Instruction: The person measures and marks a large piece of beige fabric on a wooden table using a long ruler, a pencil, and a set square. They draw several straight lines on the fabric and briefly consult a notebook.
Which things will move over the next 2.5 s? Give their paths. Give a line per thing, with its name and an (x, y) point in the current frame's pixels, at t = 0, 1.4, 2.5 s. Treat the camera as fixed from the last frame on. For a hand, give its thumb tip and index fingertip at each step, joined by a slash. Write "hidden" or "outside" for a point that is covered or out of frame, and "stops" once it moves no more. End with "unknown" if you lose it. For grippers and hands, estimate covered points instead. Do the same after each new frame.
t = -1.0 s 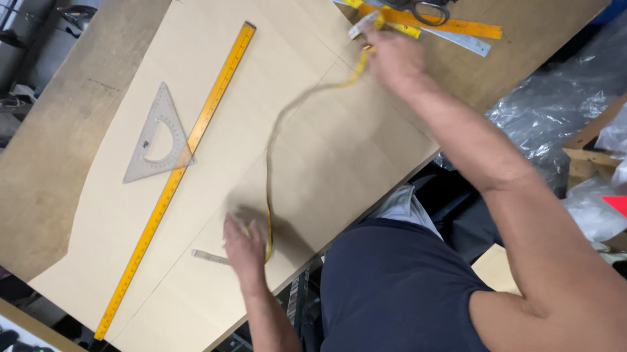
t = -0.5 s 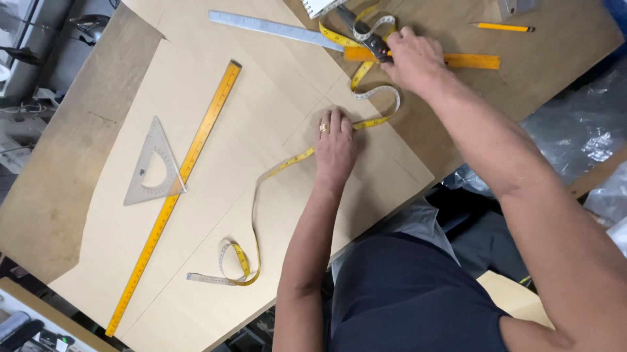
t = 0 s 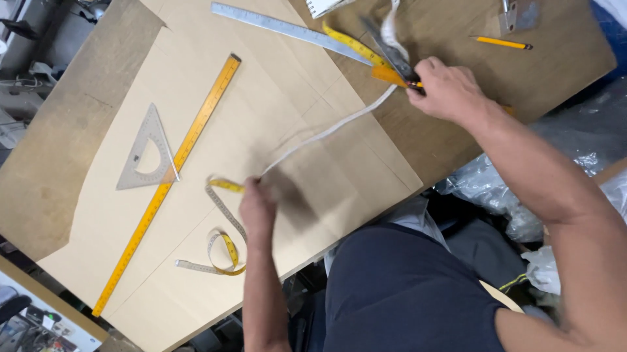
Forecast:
yellow and white measuring tape: (269, 168) (255, 173) (244, 196)
black-handled scissors: (394, 57) (449, 87) hidden
short orange ruler: (431, 88) (426, 76) hidden
yellow marking pencil: (418, 85) (349, 154) hidden
left hand: (269, 195)/(260, 183) (228, 217)/(215, 206) (211, 279)/(214, 281)
right hand: (410, 89)/(425, 78) (348, 156)/(350, 150) (257, 189)/(254, 186)

